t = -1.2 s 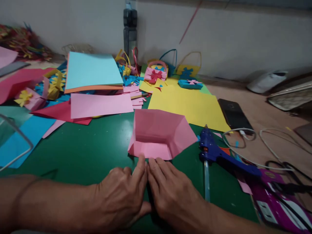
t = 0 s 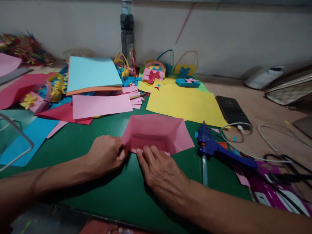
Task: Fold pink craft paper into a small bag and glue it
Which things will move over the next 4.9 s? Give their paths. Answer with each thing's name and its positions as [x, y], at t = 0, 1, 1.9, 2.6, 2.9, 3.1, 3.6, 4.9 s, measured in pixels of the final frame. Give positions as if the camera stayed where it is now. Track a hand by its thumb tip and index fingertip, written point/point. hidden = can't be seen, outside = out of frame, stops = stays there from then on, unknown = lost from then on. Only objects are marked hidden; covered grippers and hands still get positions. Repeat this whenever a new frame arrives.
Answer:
partly folded pink paper bag: [155, 136] [157, 139] [156, 135] [156, 136] [157, 133] [154, 130] [155, 132] [154, 129]
right hand: [149, 165]/[140, 156] [146, 163]/[139, 160] [144, 159]/[139, 156] [147, 166]/[137, 157] [147, 150]/[142, 149] [144, 149]/[142, 143] [143, 146]/[142, 146] [143, 144]/[141, 142]

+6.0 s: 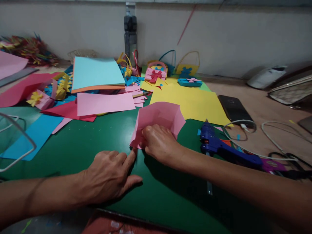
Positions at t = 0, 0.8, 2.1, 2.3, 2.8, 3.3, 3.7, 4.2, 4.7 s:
partly folded pink paper bag: [157, 124] [155, 124] [156, 129] [155, 129] [155, 130] [154, 129] [155, 131] stops
left hand: [139, 177]/[135, 153] [139, 169]/[133, 150] [166, 194]/[149, 160] [169, 194]/[155, 156] [172, 196]/[155, 157] [155, 180]/[142, 154] [142, 169]/[131, 154] [175, 198]/[164, 152] [173, 190]/[165, 151]
right hand: [144, 141]/[142, 139] [145, 141]/[143, 136] [188, 173]/[170, 159] [173, 170]/[158, 151] [178, 169]/[168, 151] [175, 165]/[163, 151] [178, 166]/[162, 149] [174, 168]/[165, 154] [170, 158]/[167, 153]

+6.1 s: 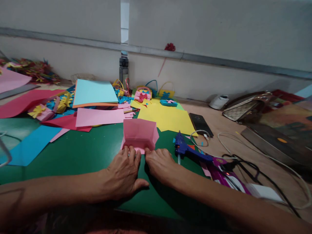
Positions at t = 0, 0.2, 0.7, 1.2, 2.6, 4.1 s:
partly folded pink paper bag: [139, 136] [140, 137] [141, 142] [140, 139] [139, 142] [139, 144]
left hand: [149, 183]/[139, 153] [150, 181]/[138, 153] [142, 181]/[133, 161] [132, 191]/[131, 163] [128, 185]/[122, 173] [145, 197]/[145, 165]
right hand: [149, 160]/[146, 156] [146, 161]/[144, 157] [155, 164]/[155, 166] [144, 170]/[135, 156] [130, 161]/[130, 165] [156, 188]/[148, 168]

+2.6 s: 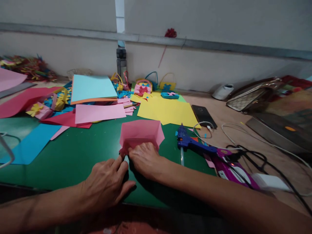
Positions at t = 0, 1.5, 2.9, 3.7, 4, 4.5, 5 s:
partly folded pink paper bag: [140, 136] [140, 139] [150, 136] [151, 139] stops
left hand: [131, 179]/[125, 168] [148, 190]/[147, 159] [131, 144]/[133, 144] [136, 156]/[140, 149] [140, 168]/[142, 158] [141, 180]/[148, 159] [144, 175]/[146, 158]
right hand: [132, 156]/[133, 159] [159, 181]/[151, 162] [158, 163]/[152, 148] [152, 150]/[150, 152] [153, 148]/[147, 146] [158, 151]/[154, 146] [156, 169]/[153, 166]

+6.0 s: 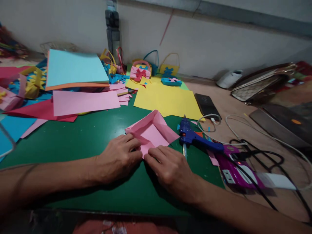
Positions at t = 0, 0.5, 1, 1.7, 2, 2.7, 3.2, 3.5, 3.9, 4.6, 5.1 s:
partly folded pink paper bag: [152, 133] [151, 133] [152, 133] [152, 132] [151, 132] [152, 134] [152, 134] [152, 135] [149, 136] [135, 133] [136, 132]
left hand: [142, 155]/[138, 157] [138, 161]/[140, 159] [137, 161]/[138, 159] [137, 161]/[137, 159] [137, 162]/[140, 157] [138, 172]/[143, 157] [141, 179]/[147, 156] [143, 183]/[146, 157] [126, 159]/[135, 146] [118, 138]/[123, 136] [135, 161]/[132, 157]
right hand: [150, 160]/[148, 163] [147, 155]/[148, 161] [149, 150]/[151, 158] [148, 149]/[151, 156] [148, 149]/[151, 155] [160, 165]/[146, 153] [163, 170]/[151, 159] [162, 174]/[152, 165] [189, 157]/[184, 162] [151, 151]/[143, 148] [145, 150]/[145, 151]

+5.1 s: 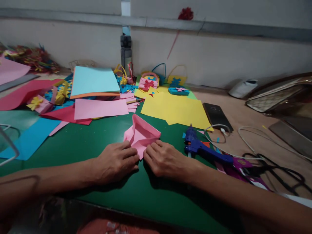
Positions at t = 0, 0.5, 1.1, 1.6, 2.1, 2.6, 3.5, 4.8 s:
left hand: [138, 164]/[136, 161] [139, 156]/[137, 158] [131, 165]/[133, 162] [133, 166]/[136, 160] [136, 177]/[138, 157] [137, 185]/[141, 156] [141, 187]/[143, 155] [132, 177]/[138, 159]
right hand: [148, 155]/[148, 156] [144, 151]/[147, 158] [143, 149]/[146, 155] [144, 149]/[147, 154] [145, 148]/[149, 154] [152, 163]/[140, 151] [158, 172]/[145, 156] [164, 171]/[150, 155]

